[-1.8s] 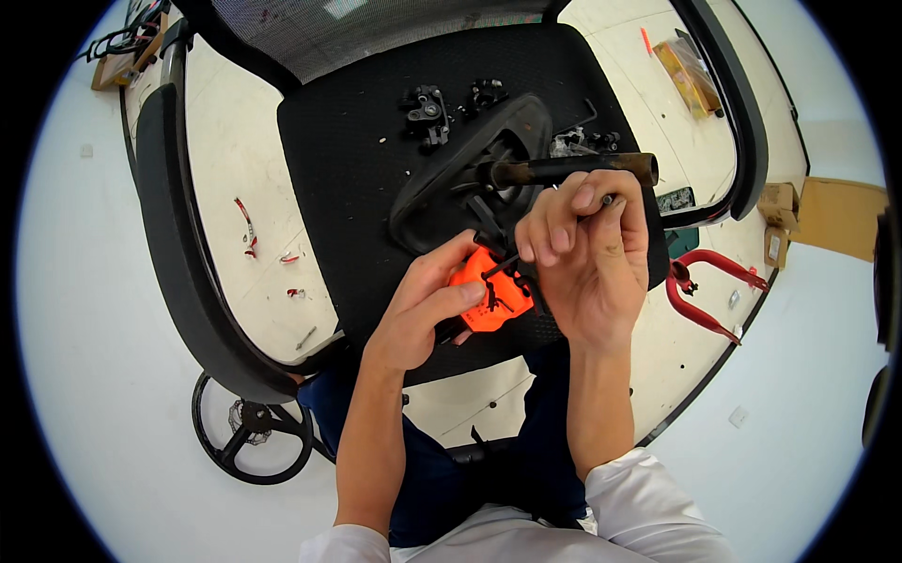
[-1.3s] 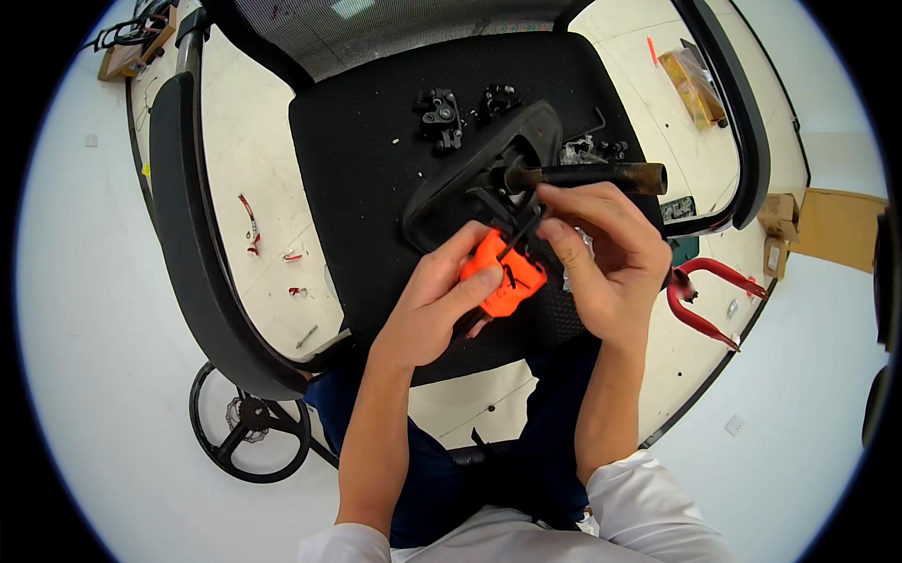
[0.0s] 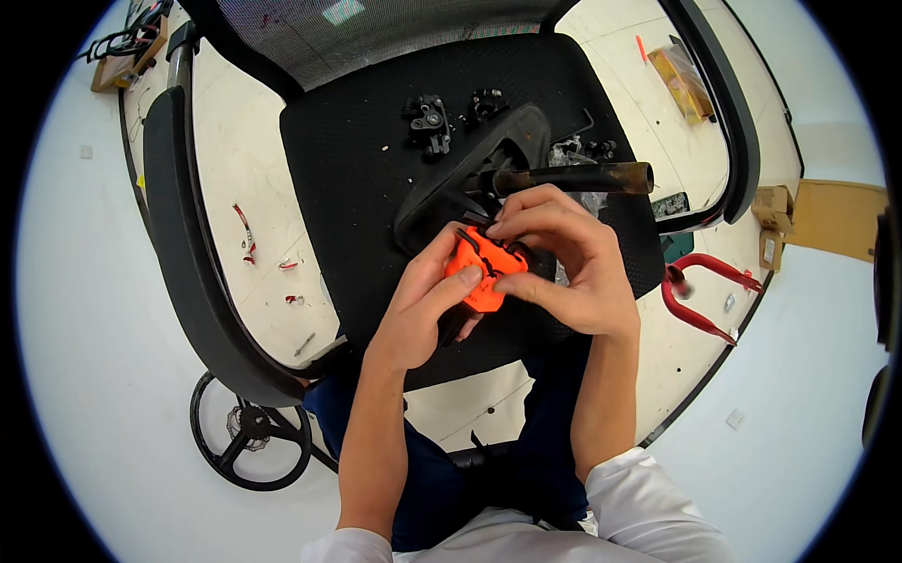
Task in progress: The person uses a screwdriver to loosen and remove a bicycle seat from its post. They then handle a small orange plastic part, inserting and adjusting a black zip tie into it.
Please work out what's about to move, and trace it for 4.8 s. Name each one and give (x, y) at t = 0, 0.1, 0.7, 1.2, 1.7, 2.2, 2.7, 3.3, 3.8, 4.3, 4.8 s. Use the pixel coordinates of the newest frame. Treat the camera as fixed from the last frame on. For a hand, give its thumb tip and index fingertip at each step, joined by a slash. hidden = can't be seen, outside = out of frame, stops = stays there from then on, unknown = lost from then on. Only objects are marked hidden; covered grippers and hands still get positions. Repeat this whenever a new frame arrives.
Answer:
orange holder with hex key set: (485, 269) (488, 276) (493, 289) (477, 274) (471, 265) (458, 261) (457, 254) (440, 258) (455, 263) (462, 258) (444, 256)
medium black hex key: (582, 128) (582, 128) (582, 128) (582, 128) (582, 128) (578, 116) (717, 161) (534, 217) (543, 200) (473, 207) (435, 224)
left hand: (476, 263)/(493, 243) (475, 267)/(496, 247) (488, 285)/(504, 269) (487, 278)/(485, 257) (461, 238)/(474, 237) (478, 281)/(463, 245) (489, 266)/(467, 242) (401, 216)/(452, 242) (422, 221)/(457, 238) (441, 224)/(454, 237) (416, 217)/(440, 226)
right hand: (506, 286)/(498, 230) (515, 296)/(505, 236) (505, 288)/(512, 259) (497, 252)/(509, 232) (614, 176)/(617, 169) (573, 114)/(586, 131) (729, 153)/(732, 142) (563, 180)/(579, 157) (590, 164)/(603, 148) (496, 203)/(503, 187) (475, 255)/(461, 235)

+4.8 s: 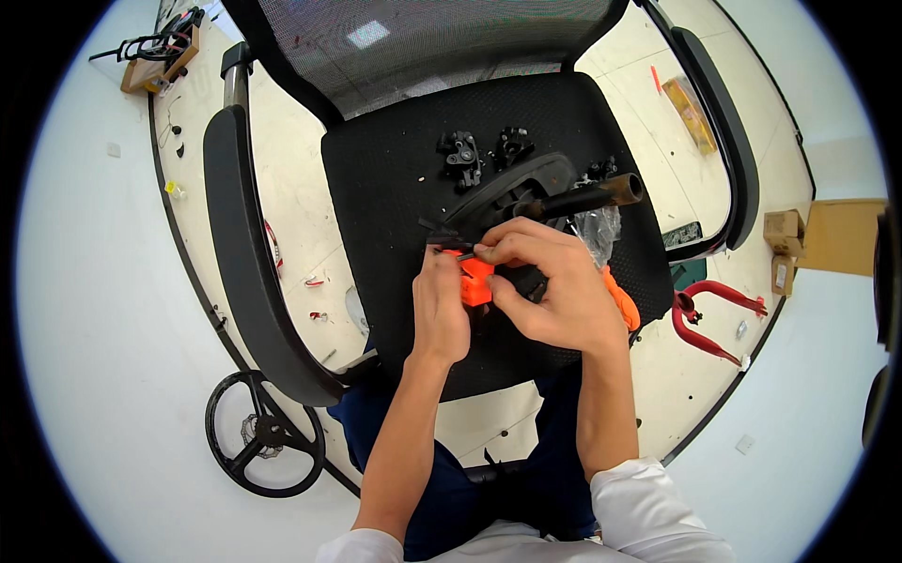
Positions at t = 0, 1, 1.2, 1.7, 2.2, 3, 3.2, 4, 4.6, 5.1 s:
orange holder with hex key set: (474, 280) (470, 235) (505, 230) (464, 245) (438, 255) (480, 252) (472, 266) (453, 265) (428, 253) (491, 253)
large black hex key: hidden hidden hidden hidden hidden hidden hidden hidden (465, 251) (535, 272)
left hand: (451, 244)/(470, 253) (402, 239)/(451, 220) (403, 227)/(436, 208) (442, 254)/(468, 243) (452, 284)/(435, 255) (400, 223)/(411, 217) (394, 231)/(400, 224) (414, 224)/(430, 208) (367, 224)/(403, 196) (449, 230)/(458, 211)
right hand: (502, 280)/(490, 261) (503, 277)/(502, 290) (535, 268)/(531, 281) (554, 209)/(537, 225) (445, 301)/(473, 219) (479, 269)/(451, 277) (452, 303)/(456, 301) (458, 296)/(462, 237) (473, 256)/(476, 251) (575, 196)/(556, 237)

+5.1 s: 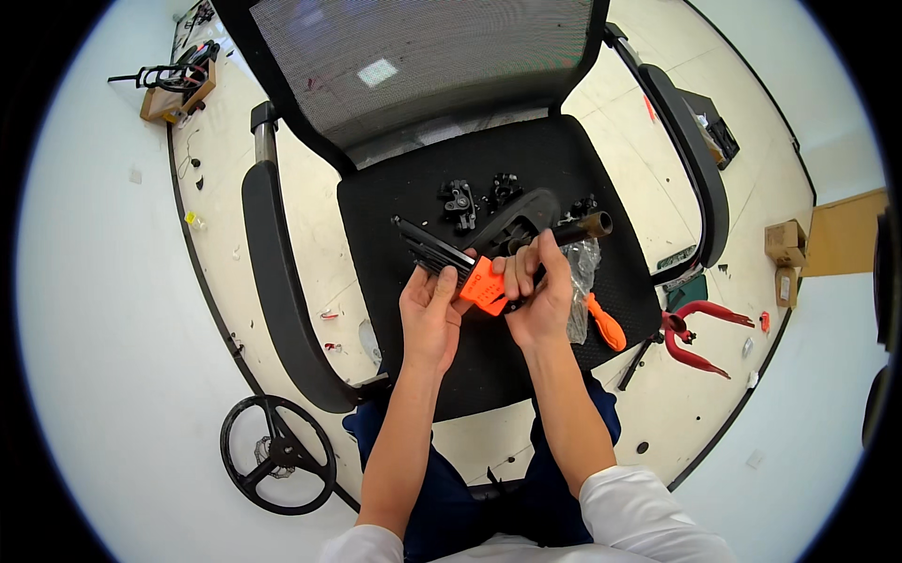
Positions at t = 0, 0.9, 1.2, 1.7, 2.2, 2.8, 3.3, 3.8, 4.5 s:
orange holder with hex key set: (483, 286) (450, 286) (432, 286) (445, 289) (430, 284) (436, 287) (471, 265) (444, 266) (464, 296)
large black hex key: (517, 300) (477, 293) (438, 311) (460, 317) (446, 329) (459, 316) (516, 299) (505, 287) (525, 291)
left hand: (447, 266)/(455, 250) (436, 275)/(445, 263) (409, 254)/(431, 275) (427, 260)/(440, 283) (406, 249)/(435, 270) (412, 252)/(437, 260) (450, 273)/(482, 263) (422, 263)/(436, 266) (427, 285)/(427, 276)
right hand: (550, 233)/(535, 269) (493, 294)/(489, 278) (433, 319)/(447, 302) (445, 314)/(467, 319) (431, 330)/(455, 337) (491, 283)/(510, 338) (564, 244)/(589, 292) (548, 252)/(533, 261) (499, 289)/(504, 252)

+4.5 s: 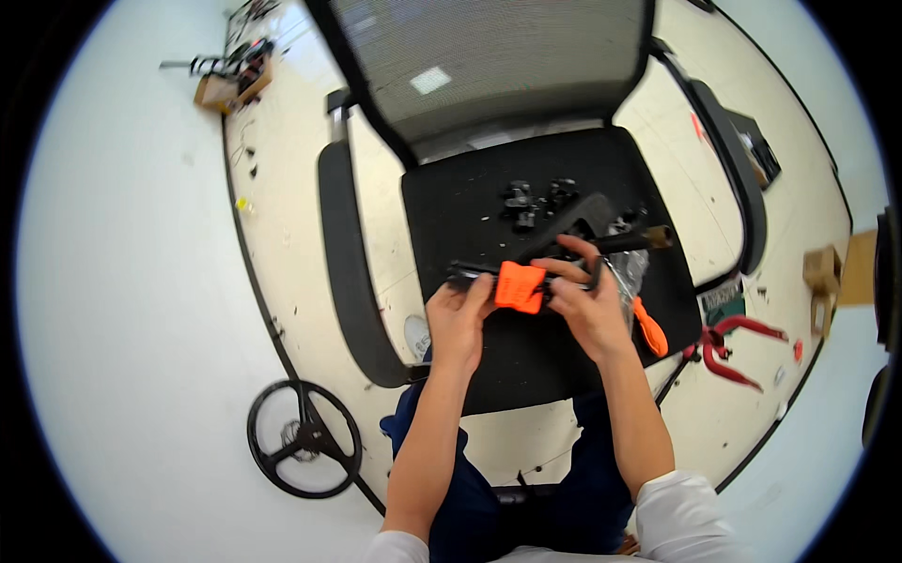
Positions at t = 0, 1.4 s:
orange holder with hex key set: (520, 287) (511, 269)
left hand: (486, 274)/(485, 266) (472, 254)/(477, 252)
right hand: (555, 281)/(561, 249) (522, 298)/(576, 224)

